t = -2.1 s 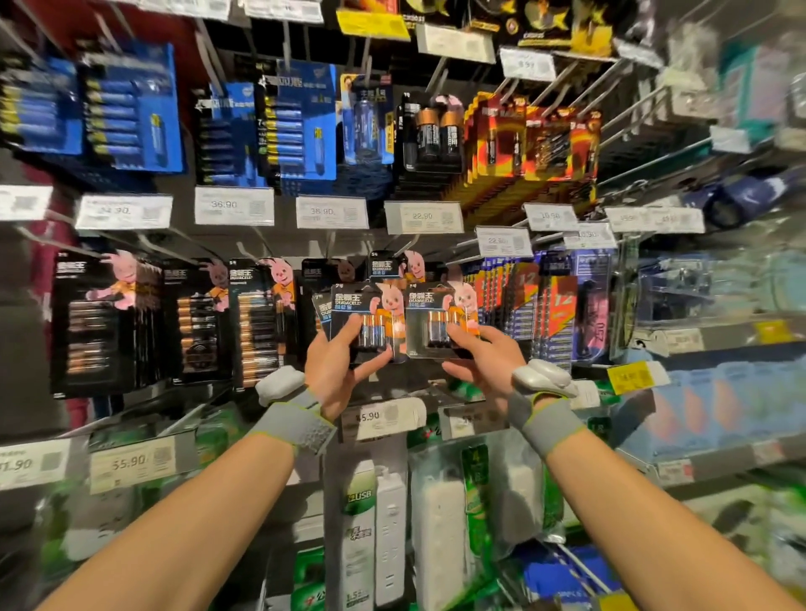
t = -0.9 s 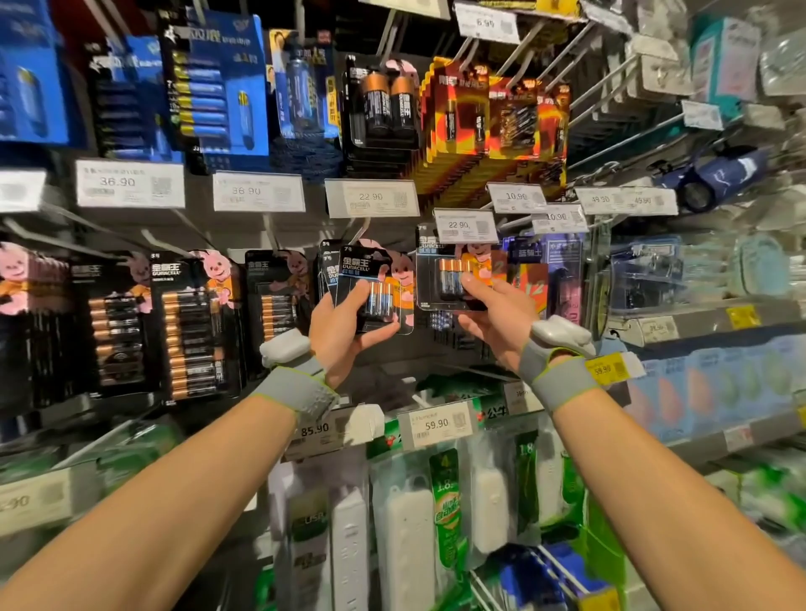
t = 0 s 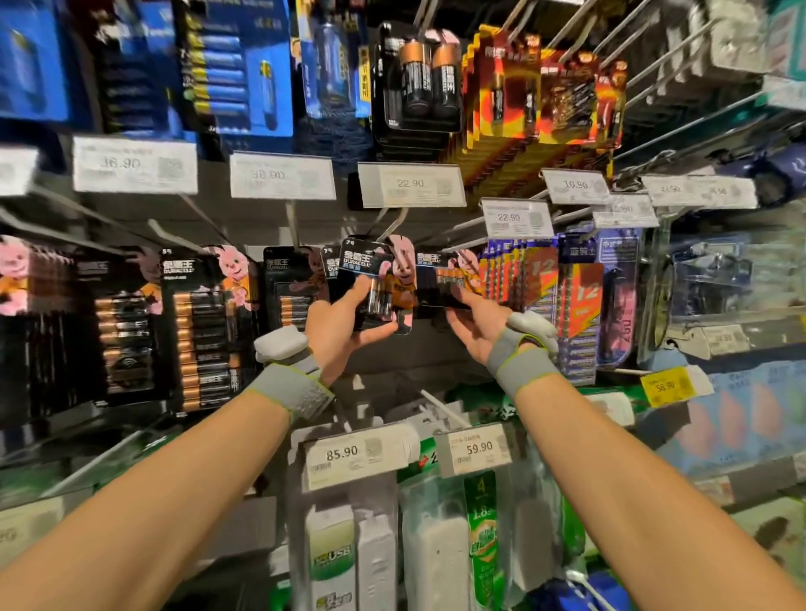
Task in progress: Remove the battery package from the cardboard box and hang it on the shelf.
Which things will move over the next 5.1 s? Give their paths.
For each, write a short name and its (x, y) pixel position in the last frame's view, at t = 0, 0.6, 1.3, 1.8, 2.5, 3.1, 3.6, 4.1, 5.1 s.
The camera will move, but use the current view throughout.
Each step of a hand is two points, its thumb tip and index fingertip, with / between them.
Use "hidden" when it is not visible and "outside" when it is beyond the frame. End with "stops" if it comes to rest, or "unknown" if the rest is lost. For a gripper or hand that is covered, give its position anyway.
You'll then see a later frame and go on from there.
black Duracell battery pack with pink bunny: (377, 285) (367, 283) (388, 308) (441, 323) (512, 295) (500, 281) (456, 275) (437, 280) (440, 278)
black Duracell battery pack with pink bunny: hidden hidden hidden (369, 310) (405, 298) (400, 296) (384, 285) (375, 290) (393, 305)
left hand: (367, 277)/(367, 289) (366, 278)/(364, 276) (379, 293)/(380, 301) (392, 312)/(394, 302) (419, 307)/(411, 291) (405, 300)/(401, 289) (387, 287)/(382, 283) (381, 292)/(378, 291) (383, 301)/(386, 308)
right hand: (448, 286)/(452, 288) (443, 302)/(444, 301) (428, 290)/(424, 321) (437, 325)/(447, 327) (504, 309)/(516, 318) (493, 293)/(504, 296) (456, 290)/(478, 304) (444, 287)/(444, 292) (433, 307)/(432, 331)

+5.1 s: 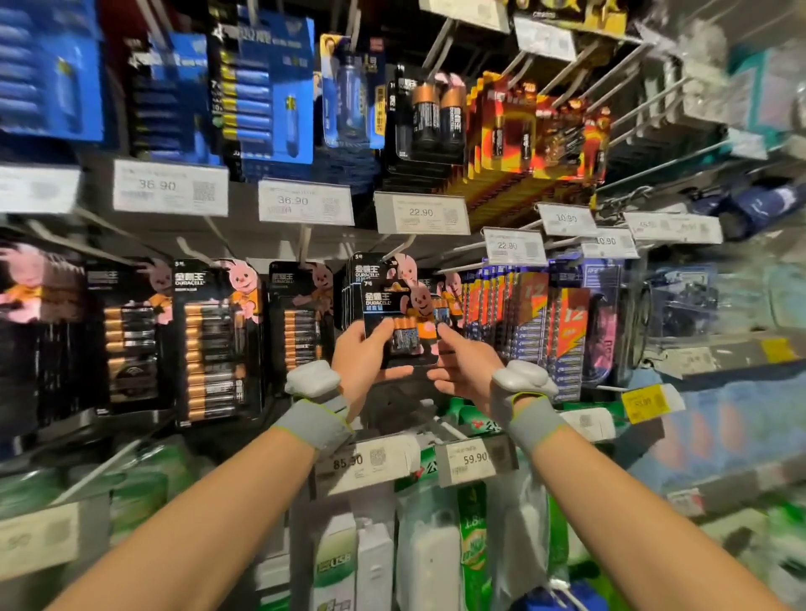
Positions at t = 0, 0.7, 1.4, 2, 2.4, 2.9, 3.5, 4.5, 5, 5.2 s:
black Duracell battery pack with pink bunny: (398, 322) (420, 350) (502, 309) (497, 296) (491, 298) (457, 297) (441, 301) (435, 307) (435, 307) hidden
left hand: (389, 318)/(390, 325) (400, 358)/(391, 374) (459, 344)/(459, 336) (466, 337)/(467, 336) (458, 334)/(460, 333) (432, 326)/(430, 323) (413, 320)/(411, 309) (422, 353)/(422, 347) outside outside
right hand: (434, 325)/(433, 349) (431, 362)/(434, 371) (513, 310)/(516, 324) (509, 306)/(514, 321) (487, 319)/(494, 324) (456, 315)/(458, 319) (444, 315)/(444, 320) (465, 348)/(461, 351) outside outside

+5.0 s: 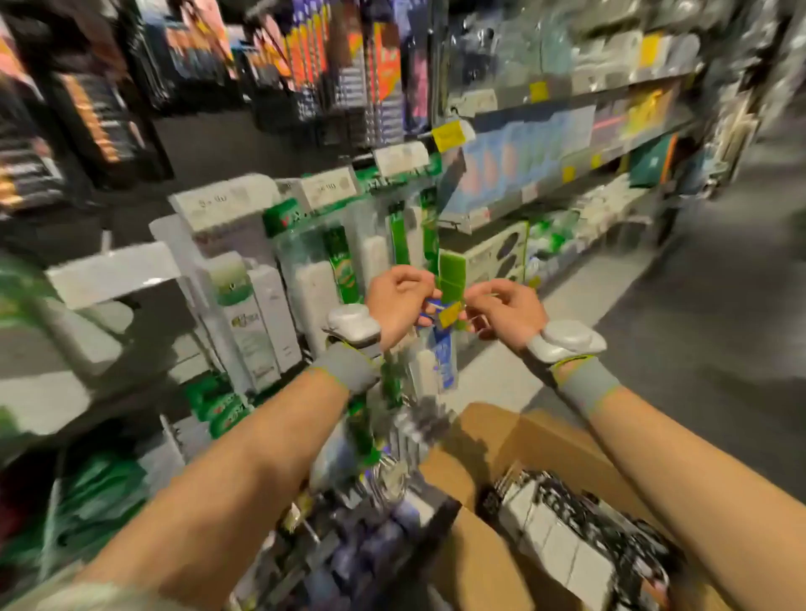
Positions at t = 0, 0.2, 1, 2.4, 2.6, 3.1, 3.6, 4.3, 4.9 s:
black Duracell battery pack with pink bunny: hidden hidden hidden outside outside outside (643, 596) outside outside
left hand: (422, 285)/(425, 286) (500, 436)/(510, 444) (545, 563)/(546, 562) (600, 597)/(598, 596) outside outside (642, 557)/(636, 561) (642, 604)/(635, 596) (655, 607)/outside
right hand: (464, 299)/(464, 302) (561, 472)/(554, 468) outside outside outside outside (664, 595)/(671, 600) outside outside

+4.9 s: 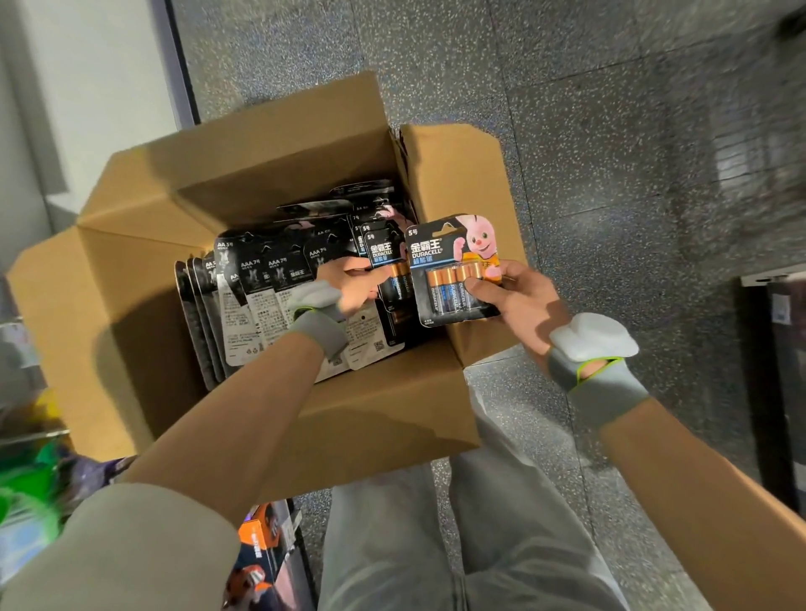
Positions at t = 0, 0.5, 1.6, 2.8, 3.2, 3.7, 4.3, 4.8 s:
black Duracell battery pack with pink bunny: (455, 270) (452, 267) outside hidden hidden hidden hidden hidden
black Duracell battery pack with pink bunny: (389, 263) (383, 261) outside hidden hidden hidden hidden hidden
left hand: (386, 269)/(383, 284) (400, 265)/(381, 277) outside unknown
right hand: (466, 280)/(468, 269) (464, 281)/(471, 273) outside unknown

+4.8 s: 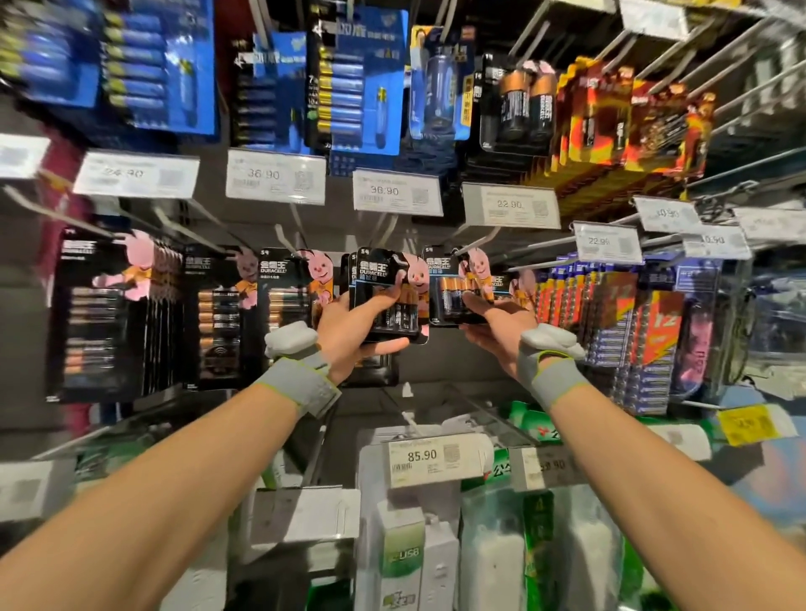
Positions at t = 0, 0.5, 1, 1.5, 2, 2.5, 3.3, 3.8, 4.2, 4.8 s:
black Duracell battery pack with pink bunny: (457, 286) (476, 278) (476, 278) hidden hidden hidden hidden hidden hidden hidden
black Duracell battery pack with pink bunny: (390, 295) (404, 299) (435, 312) (485, 307) (492, 273) (478, 282) (463, 287) (482, 280) hidden hidden
black Duracell battery pack with pink bunny: hidden hidden hidden (419, 309) (422, 300) (407, 298) (399, 291) (436, 303) (488, 299) (499, 274)
left hand: (396, 299)/(395, 288) (407, 291)/(398, 291) (445, 292)/(444, 297) (436, 303)/(439, 300) (420, 291)/(420, 294) (402, 286)/(395, 286) (394, 304)/(401, 290) (416, 286)/(417, 298) (462, 283)/(470, 291) (473, 277)/(461, 294)
right hand: (460, 299)/(471, 308) (464, 318)/(473, 341) (446, 325)/(456, 336) (499, 320)/(499, 321) (507, 283)/(501, 288) (487, 289)/(490, 301) (470, 301)/(479, 315) (489, 320)/(484, 347) (492, 316)/(495, 319) (509, 285)/(508, 285)

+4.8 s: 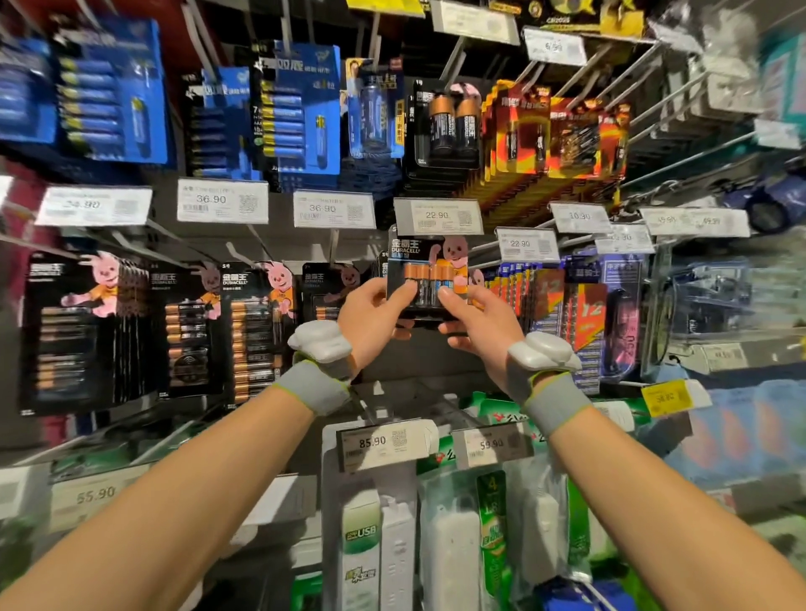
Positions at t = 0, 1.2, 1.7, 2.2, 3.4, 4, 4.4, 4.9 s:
black Duracell battery pack with pink bunny: (427, 277) (403, 286) (402, 304) hidden hidden hidden hidden hidden
left hand: (410, 280)/(404, 296) (401, 297)/(368, 328) (462, 438)/(453, 450) outside outside outside outside outside
right hand: (442, 286)/(446, 286) (426, 302)/(427, 314) (502, 461)/(503, 476) outside unknown

